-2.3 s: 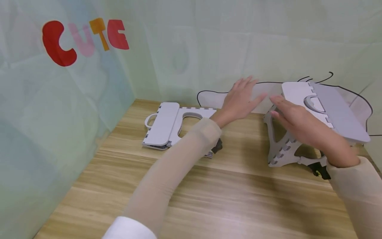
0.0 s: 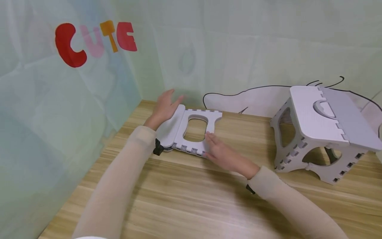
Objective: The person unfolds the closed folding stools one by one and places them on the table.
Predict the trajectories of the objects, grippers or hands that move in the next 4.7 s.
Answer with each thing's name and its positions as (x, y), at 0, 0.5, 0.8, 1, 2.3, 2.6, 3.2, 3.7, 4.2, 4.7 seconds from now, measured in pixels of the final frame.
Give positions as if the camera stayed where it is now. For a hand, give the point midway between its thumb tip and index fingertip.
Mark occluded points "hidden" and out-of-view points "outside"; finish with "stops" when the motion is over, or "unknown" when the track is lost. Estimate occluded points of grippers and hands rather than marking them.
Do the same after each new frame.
small grey and white folding stool: (186, 129) (186, 129) (186, 129) (184, 128) (185, 128) (184, 128) (184, 125) (186, 122) (189, 119) (195, 115)
left hand: (171, 93) (162, 102) (157, 107) (156, 110) (152, 118) (152, 117) (152, 111) (153, 106) (159, 96) (166, 91)

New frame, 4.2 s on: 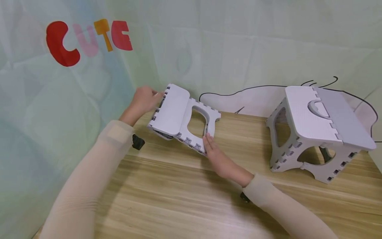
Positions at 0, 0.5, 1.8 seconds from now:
small grey and white folding stool: (184, 119) (190, 116) (210, 110)
left hand: (154, 96) (162, 90) (200, 74)
right hand: (198, 145) (200, 145) (210, 143)

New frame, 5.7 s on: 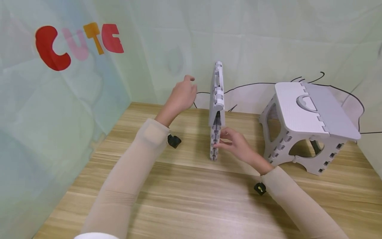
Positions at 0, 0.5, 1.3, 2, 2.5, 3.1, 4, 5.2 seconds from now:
small grey and white folding stool: (217, 110) (217, 110) (217, 110) (217, 110) (218, 110) (216, 110) (213, 110) (208, 111)
left hand: (188, 81) (195, 112) (208, 135) (207, 136) (206, 136) (203, 135) (197, 133) (190, 132)

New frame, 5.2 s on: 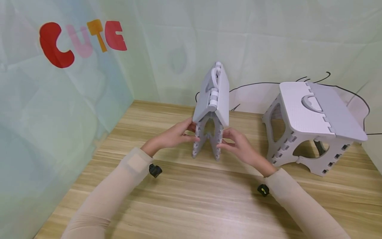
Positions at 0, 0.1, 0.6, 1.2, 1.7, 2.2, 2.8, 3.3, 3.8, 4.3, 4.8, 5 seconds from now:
small grey and white folding stool: (212, 110) (212, 110) (210, 110) (208, 110) (207, 110) (206, 110) (205, 111) (204, 111) stops
left hand: (193, 131) (192, 131) (190, 130) (186, 130) (184, 129) (183, 128) (181, 128) (180, 127) (178, 127) stops

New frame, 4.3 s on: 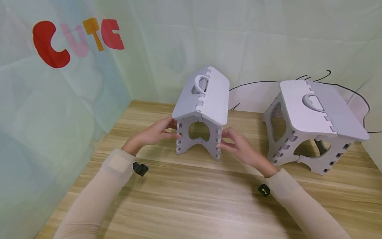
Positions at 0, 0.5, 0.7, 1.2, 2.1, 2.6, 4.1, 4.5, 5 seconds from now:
left hand: (176, 128) (175, 128) (175, 127) (174, 129) (163, 111) (170, 95) (190, 86) stops
right hand: (211, 141) (211, 140) (211, 140) (211, 140) (223, 128) (229, 105) (203, 87) stops

